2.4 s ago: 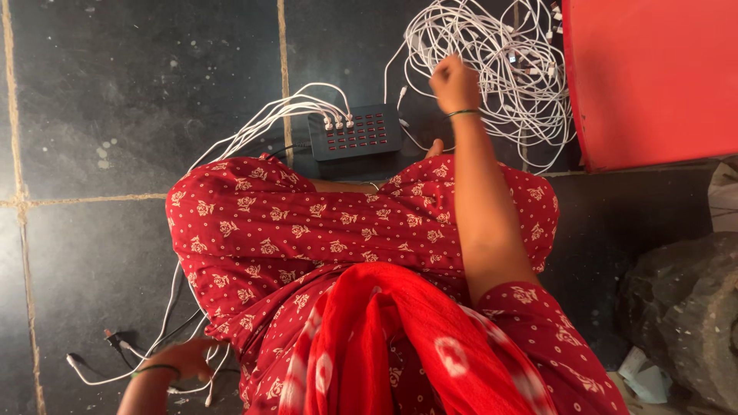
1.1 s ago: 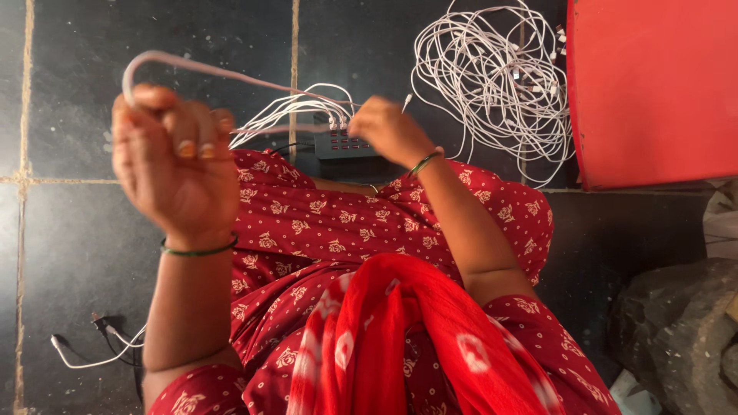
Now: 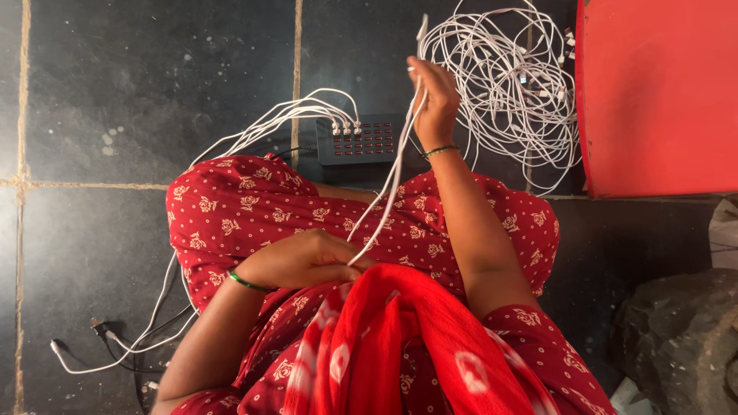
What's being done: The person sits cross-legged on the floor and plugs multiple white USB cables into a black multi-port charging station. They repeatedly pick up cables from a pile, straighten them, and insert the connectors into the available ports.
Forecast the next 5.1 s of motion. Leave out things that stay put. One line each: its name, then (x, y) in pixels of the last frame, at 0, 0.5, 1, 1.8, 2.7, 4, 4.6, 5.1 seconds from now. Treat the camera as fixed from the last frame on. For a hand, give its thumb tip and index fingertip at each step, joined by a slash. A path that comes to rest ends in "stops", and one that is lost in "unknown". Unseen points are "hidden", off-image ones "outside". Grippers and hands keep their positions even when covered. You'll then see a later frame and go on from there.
white USB cable: (386, 213) (144, 248) (195, 259) (158, 228) (174, 212) (223, 114) hidden hidden
white USB cable: hidden hidden hidden hidden hidden (418, 124) (400, 110) (400, 102)
left hand: (352, 281)/(370, 267) (169, 272)/(149, 271) (241, 223)/(218, 212) (224, 198)/(199, 156) (176, 271)/(124, 244) (241, 111)/(237, 109) (340, 137)/(324, 103) (283, 136)/(286, 154)
right hand: (412, 78)/(407, 62) (375, 101)/(372, 94) (376, 112)/(381, 111) (377, 113)/(384, 114) (387, 111)/(379, 111) (428, 133)/(429, 131) (409, 109)/(404, 103) (464, 75)/(460, 71)

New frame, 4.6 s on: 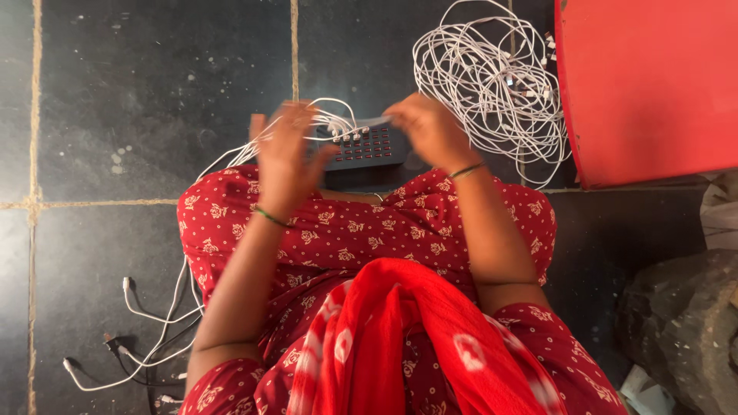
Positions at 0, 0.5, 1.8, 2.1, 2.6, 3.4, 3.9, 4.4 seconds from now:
white USB cable: (386, 119) (386, 111) (388, 161) (341, 140) (119, 218) (84, 240) (202, 258) (199, 216)
left hand: (329, 148)/(312, 116) (271, 151)/(276, 168) (390, 186)/(406, 163) (295, 183)/(321, 181) (107, 298)/(138, 258) (67, 368)/(73, 289) (268, 321)/(286, 252) (223, 240)/(217, 246)
right hand: (395, 118)/(390, 112) (449, 81)/(445, 78) (395, 102)/(377, 84) (446, 75)/(443, 70) (396, 112)/(397, 109) (379, 128)/(370, 128) (375, 128)/(369, 126) (368, 125)/(376, 127)

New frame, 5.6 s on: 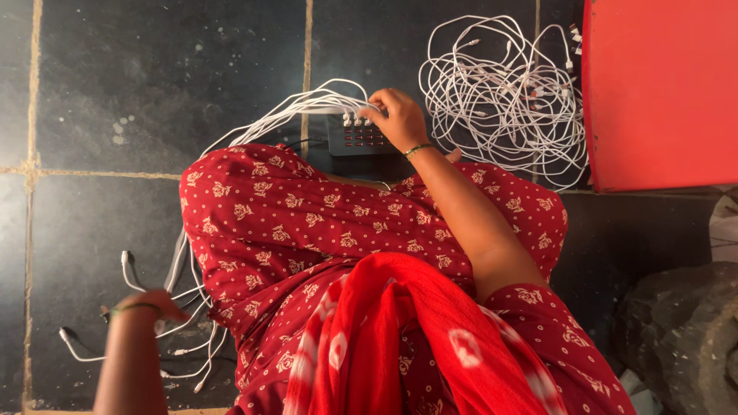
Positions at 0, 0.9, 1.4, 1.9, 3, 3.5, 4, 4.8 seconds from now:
white USB cable: hidden (486, 73) (589, 121) (410, 160) (162, 95) (186, 132) stops
left hand: (185, 319)/(169, 312) (279, 143)/(273, 143) (287, 147)/(281, 146) (352, 175)/(368, 176) (40, 166)/(80, 169) (166, 143)/(165, 130) (171, 143)/(173, 130) (169, 143)/(172, 131)
right hand: (359, 112)/(374, 103) (491, 61)/(491, 53) (627, 68)/(660, 29) (360, 213)/(347, 205) (432, 90)/(431, 84) (393, 106)/(393, 100) (388, 108)/(389, 105) (386, 110)/(385, 107)

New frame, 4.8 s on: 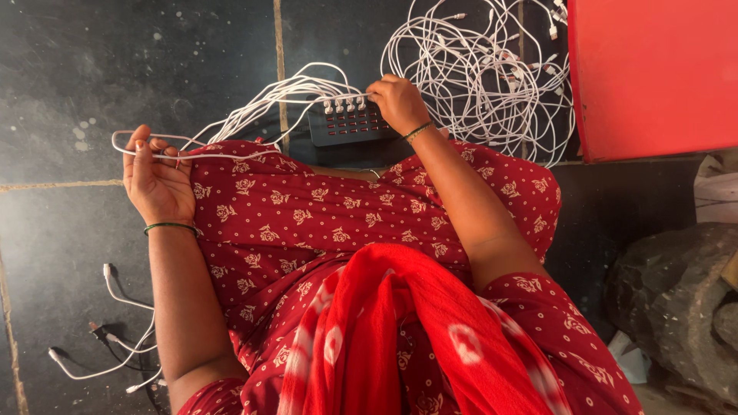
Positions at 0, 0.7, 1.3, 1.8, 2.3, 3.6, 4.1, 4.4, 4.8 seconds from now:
white USB cable: (156, 135) (157, 136) (159, 138) (79, 138) (128, 201) (172, 266) hidden hidden hidden
white USB cable: hidden hidden hidden hidden hidden (463, 81) (524, 25) (609, 40) (460, 62)
left hand: (139, 144)/(142, 131) (141, 144)/(143, 131) (142, 147)/(143, 132) outside/(24, 193) (70, 260)/(67, 271) (168, 247)/(164, 246) (198, 161)/(202, 151) (208, 156)/(211, 146) (222, 152)/(224, 146)
right hand: (370, 95)/(369, 92) (371, 86)/(383, 89) (369, 90)/(382, 95) (366, 93)/(375, 90) (369, 83)/(379, 88) (448, 83)/(455, 81) (526, 27)/(533, 11) outside (471, 85)/(473, 61)

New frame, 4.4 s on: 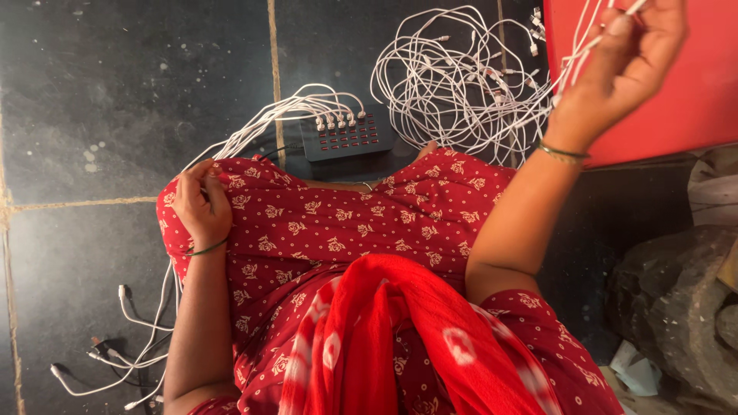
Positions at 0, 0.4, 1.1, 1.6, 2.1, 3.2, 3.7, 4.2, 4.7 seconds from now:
white USB cable: (577, 58) (440, 80) (304, 159) (149, 203) (154, 214) (207, 235) (124, 199) (128, 224) (126, 203)
left hand: (207, 173)/(210, 163) (220, 169)/(222, 162) (295, 186)/(307, 184) (37, 223)/(59, 220) (2, 250)/(14, 226) (256, 197)/(195, 161) (19, 222)/(44, 211) (74, 268)/(88, 256) (104, 240)/(99, 230)
right hand: (618, 18)/outside (450, 100)/(451, 79) (313, 230)/(309, 217) (444, 107)/(448, 109) (407, 89)/(412, 86) (369, 117)/(373, 114) (365, 116)/(368, 114) (358, 119)/(367, 110) (357, 106)/(363, 109)

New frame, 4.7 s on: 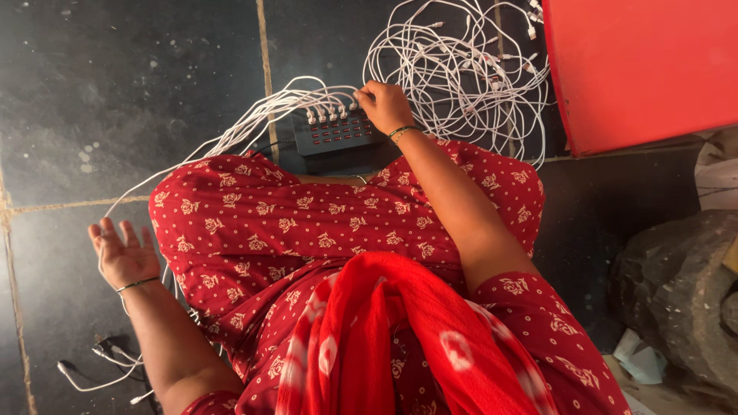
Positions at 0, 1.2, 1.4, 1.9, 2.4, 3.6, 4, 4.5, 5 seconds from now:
white USB cable: hidden hidden (459, 83) (479, 59) outside (290, 179) (51, 167) (120, 298) (186, 277)
left hand: (102, 235)/(96, 226) (241, 212)/(220, 192) (261, 202)/(236, 177) (262, 201)/(236, 177) (264, 203)/(239, 178) (273, 211)/(287, 200) (33, 288)/(61, 253) (137, 303)/(136, 268) (195, 293)/(196, 259)
right hand: (356, 94)/(362, 97) (449, 101)/(446, 83) (448, 113)/(445, 97) (486, 63)/(484, 58) outside (402, 154)/(381, 141) (391, 172)/(373, 161) (321, 187)/(292, 170) (299, 203)/(279, 186)

